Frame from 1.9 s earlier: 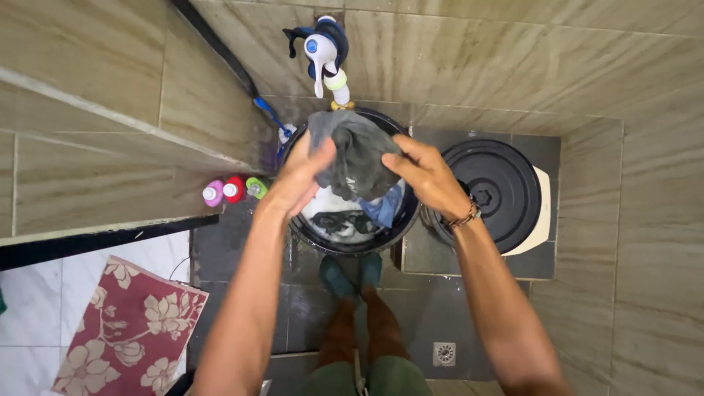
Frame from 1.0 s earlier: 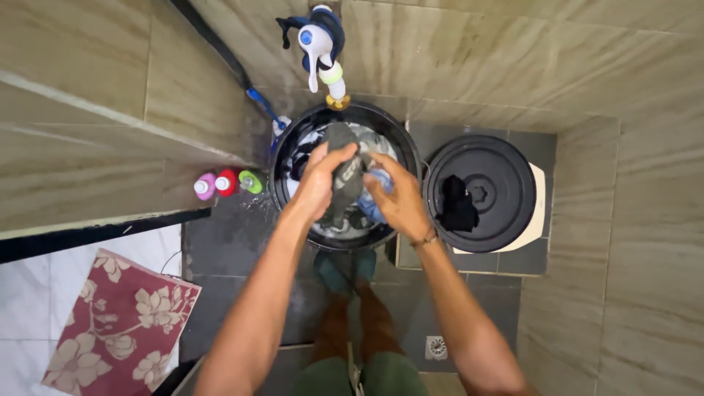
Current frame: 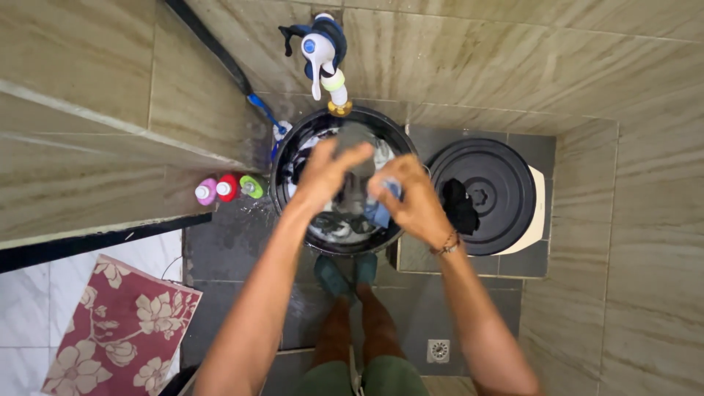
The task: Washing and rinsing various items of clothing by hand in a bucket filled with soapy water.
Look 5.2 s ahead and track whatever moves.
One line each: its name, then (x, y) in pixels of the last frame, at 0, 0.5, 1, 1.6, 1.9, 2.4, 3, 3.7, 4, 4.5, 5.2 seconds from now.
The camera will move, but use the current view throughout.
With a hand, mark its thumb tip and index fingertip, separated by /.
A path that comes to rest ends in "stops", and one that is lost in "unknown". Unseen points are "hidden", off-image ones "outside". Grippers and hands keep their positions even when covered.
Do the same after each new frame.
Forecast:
grey garment with white lettering: (354, 165) (346, 175) (346, 151) (325, 165) (345, 177) (350, 203) (353, 205) (364, 187) (363, 195) (368, 186) (381, 171)
left hand: (366, 150)/(369, 149) (342, 167)/(348, 138) (341, 179)/(353, 137) (279, 128)/(290, 124) (333, 144)/(326, 156) (344, 159)/(360, 171) (345, 180)/(358, 191) (352, 154)/(370, 167) (350, 167)/(364, 178) (361, 147)/(374, 167) (350, 210)/(349, 182)
right hand: (376, 192)/(377, 184) (364, 165)/(378, 169) (353, 170)/(363, 162) (367, 166)/(373, 173) (367, 150)/(365, 168) (325, 190)/(334, 200) (357, 135)/(366, 153) (329, 187)/(333, 195) (334, 188)/(337, 201) (373, 131)/(382, 150) (369, 164)/(363, 149)

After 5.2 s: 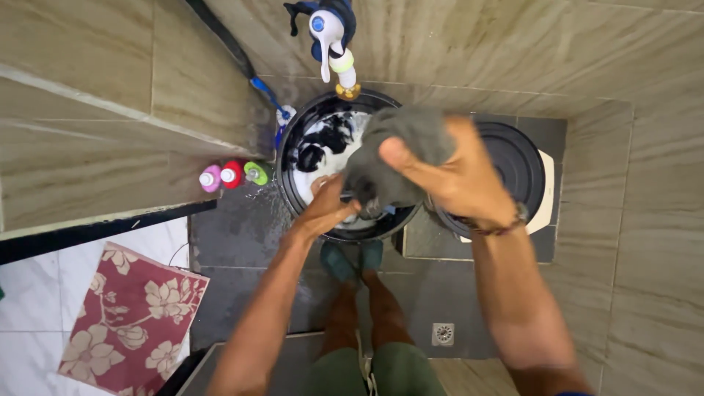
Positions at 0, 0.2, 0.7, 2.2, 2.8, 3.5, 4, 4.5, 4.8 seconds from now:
grey garment with white lettering: (391, 157) (388, 154) (357, 171) (336, 182) (366, 169) (341, 172) (376, 174) (350, 166) (358, 173)
left hand: (357, 197)/(356, 169) (333, 179)/(324, 180) (353, 133)/(362, 138) (344, 122)/(344, 150) (347, 157)/(362, 154) (344, 144)/(354, 158) (395, 210)/(378, 201) (339, 174)/(314, 180) (370, 190)/(358, 173)
right hand: (383, 151)/(376, 134) (411, 133)/(406, 124) (344, 215)/(373, 175) (350, 174)/(345, 155) (334, 183)/(348, 196) (351, 163)/(345, 168) (362, 186)/(347, 144) (373, 168)/(379, 149) (382, 190)/(362, 176)

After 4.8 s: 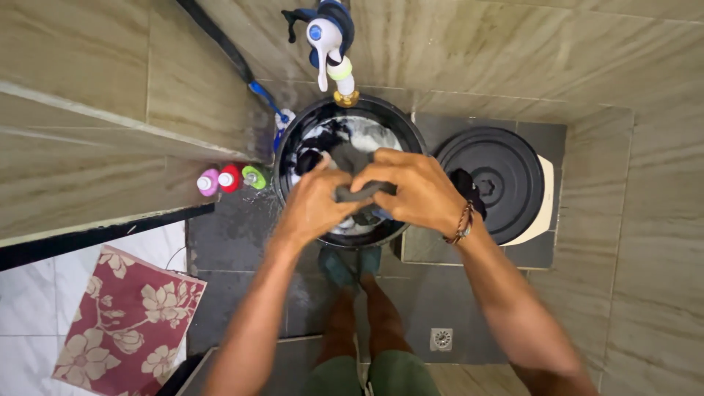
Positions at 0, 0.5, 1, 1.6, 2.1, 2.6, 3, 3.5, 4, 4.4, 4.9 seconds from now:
grey garment with white lettering: (356, 181) (357, 180) (343, 161) (351, 162) (352, 176) (350, 172) (353, 167) (352, 176) (351, 177) (351, 176) (354, 156)
left hand: (368, 199)/(356, 181) (329, 177)/(335, 162) (305, 138)/(299, 132) (294, 153)/(293, 144) (357, 153)/(359, 141) (357, 155)/(371, 171) (339, 148)/(360, 153) (353, 177)/(365, 174) (334, 160)/(359, 163) (343, 153)/(356, 163) (352, 160)/(358, 157)
right hand: (380, 198)/(360, 185) (392, 191)/(401, 175) (386, 173)/(398, 155) (406, 163)/(422, 157) (344, 179)/(349, 156) (367, 144)/(372, 159) (353, 160)/(366, 162) (353, 171)/(360, 178) (352, 175)/(364, 174) (361, 160)/(375, 158) (358, 162)/(380, 150)

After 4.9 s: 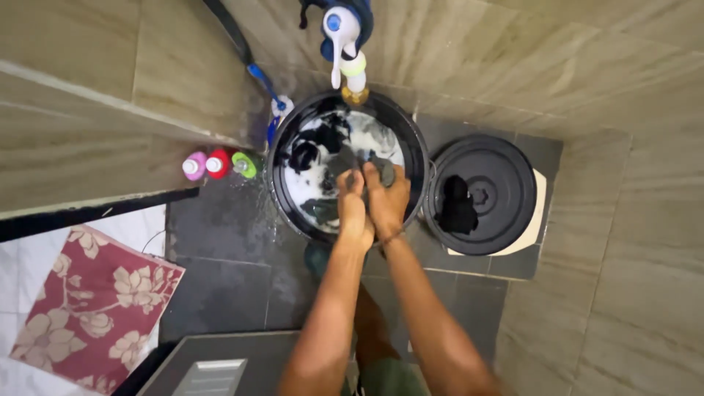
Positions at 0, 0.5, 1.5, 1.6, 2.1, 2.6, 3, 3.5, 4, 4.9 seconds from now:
grey garment with white lettering: (357, 171) (354, 185) (372, 182) (362, 177) (376, 186) (367, 194) (360, 185) (355, 188) (373, 203) (362, 215)
left hand: (355, 174)/(361, 171) (351, 181)/(359, 183) (361, 171)/(371, 172) (353, 165)/(357, 168) (371, 177)/(380, 180) (356, 190)/(377, 195) (354, 187)/(363, 190) (351, 179)/(365, 184) (353, 199)/(359, 212) (340, 206)/(340, 207)
right hand: (362, 178)/(385, 166) (370, 190)/(368, 177) (374, 187)/(382, 189) (372, 186)/(378, 189) (381, 148)/(380, 156) (360, 193)/(374, 200) (357, 191)/(372, 195) (356, 192)/(367, 194) (405, 151)/(414, 149) (396, 180)/(361, 191)

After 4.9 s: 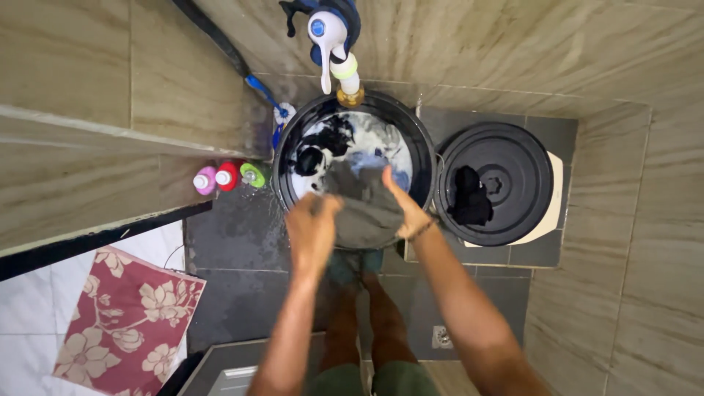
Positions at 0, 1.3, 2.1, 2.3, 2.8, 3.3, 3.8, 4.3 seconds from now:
grey garment with white lettering: (361, 207) (387, 192) (400, 215) (396, 209) (381, 175) (378, 188) (394, 212) (395, 199)
left hand: (335, 200)/(336, 201) (385, 149)/(378, 152) (367, 155)/(404, 167) (408, 165)/(406, 167) (384, 150)/(376, 150) (326, 172)/(327, 164) (386, 157)/(388, 168) (410, 185)/(402, 190)
right hand: (394, 168)/(359, 183) (355, 215)/(354, 206) (415, 218)/(382, 202) (380, 223)/(364, 216) (354, 212)/(367, 201) (409, 185)/(418, 175) (366, 249)/(383, 227) (343, 250)/(347, 246)

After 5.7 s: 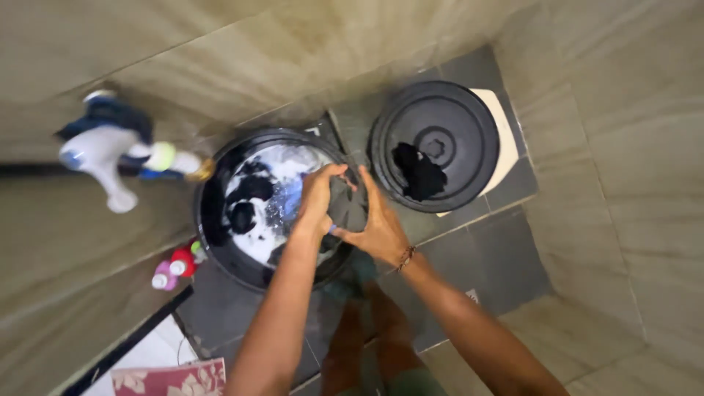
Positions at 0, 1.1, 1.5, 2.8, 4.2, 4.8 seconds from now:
grey garment with white lettering: (348, 200) (439, 148) (438, 160) stops
wet black garment: (249, 196) (249, 196) (249, 196) (257, 221) (253, 225) (127, 263)
left hand: (339, 167)/(345, 178) (413, 176)/(413, 173) (337, 179)/(339, 174) (279, 249)/(269, 244) (222, 238)/(240, 247) outside
right hand: (336, 234)/(361, 170) (432, 166)/(444, 143) (347, 188)/(347, 175) (284, 246)/(282, 231) (286, 225)/(272, 213) (143, 301)/(134, 286)

